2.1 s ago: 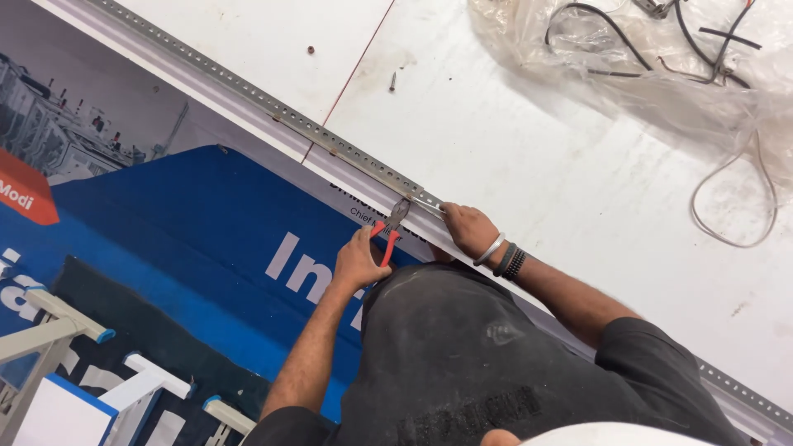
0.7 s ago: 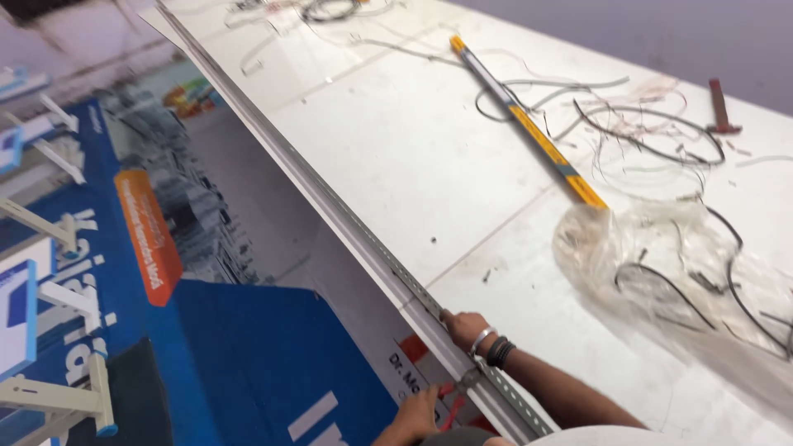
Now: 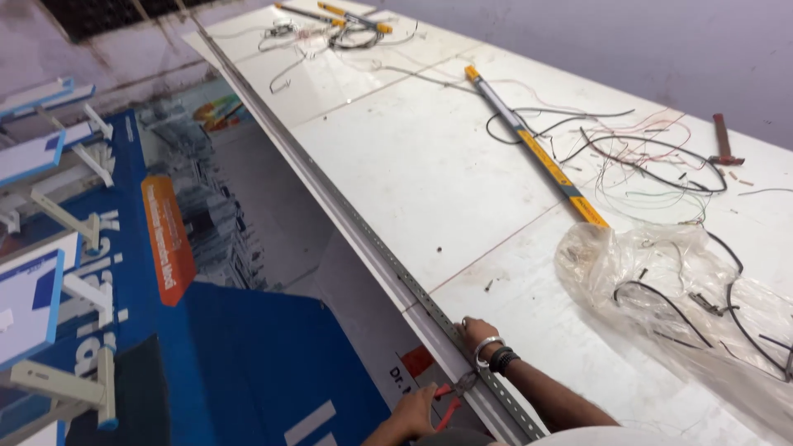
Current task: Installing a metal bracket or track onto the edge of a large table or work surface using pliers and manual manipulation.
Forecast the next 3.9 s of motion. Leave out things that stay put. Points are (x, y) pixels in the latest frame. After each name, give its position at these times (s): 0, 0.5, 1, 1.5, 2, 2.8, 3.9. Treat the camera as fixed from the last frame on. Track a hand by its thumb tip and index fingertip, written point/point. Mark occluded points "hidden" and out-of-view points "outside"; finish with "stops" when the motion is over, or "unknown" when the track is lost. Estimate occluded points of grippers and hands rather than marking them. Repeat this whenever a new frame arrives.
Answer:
red-handled pliers: (455, 393) (454, 422) (455, 411) (453, 412) (464, 401) (477, 421) (467, 405)
small metal wrench: (461, 326) (476, 360) (490, 385) (486, 386) (491, 380) (452, 340) (476, 338)
left hand: (444, 437)/(432, 383) outside/(437, 409) outside/(430, 401) outside/(435, 402) (457, 442)/(441, 395) outside/(452, 423) outside/(444, 398)
right hand: (454, 324)/(464, 331) (473, 351)/(481, 354) (496, 390)/(496, 386) (490, 389)/(493, 389) (493, 375)/(494, 392) (452, 336)/(455, 348) (472, 335)/(479, 347)

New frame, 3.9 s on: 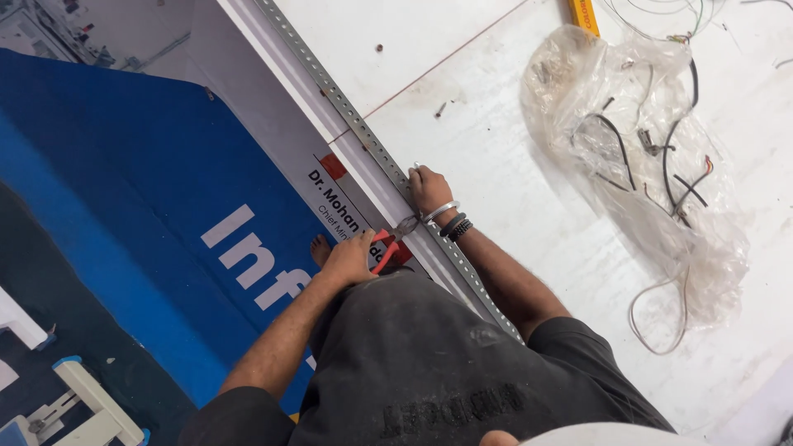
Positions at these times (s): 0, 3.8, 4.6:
red-handled pliers: (394, 239) (402, 239) (385, 213)
small metal wrench: (415, 172) hidden (425, 185)
left hand: (385, 280)/(370, 230) (384, 267)/(376, 234) (381, 212)/(366, 221)
right hand: (412, 170)/(415, 182) (425, 204)/(426, 226) (425, 169)/(434, 189)

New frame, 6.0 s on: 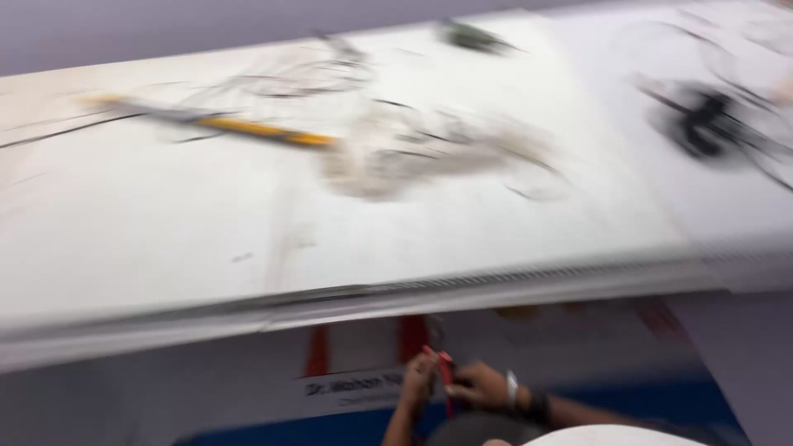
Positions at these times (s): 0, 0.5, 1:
red-handled pliers: (440, 353) (493, 303) (638, 288)
left hand: (434, 351)/(442, 359) (493, 316)/(492, 323) (631, 302)/(624, 311)
right hand: (449, 387)/(454, 385) (509, 328)/(498, 339) (662, 307)/(632, 320)

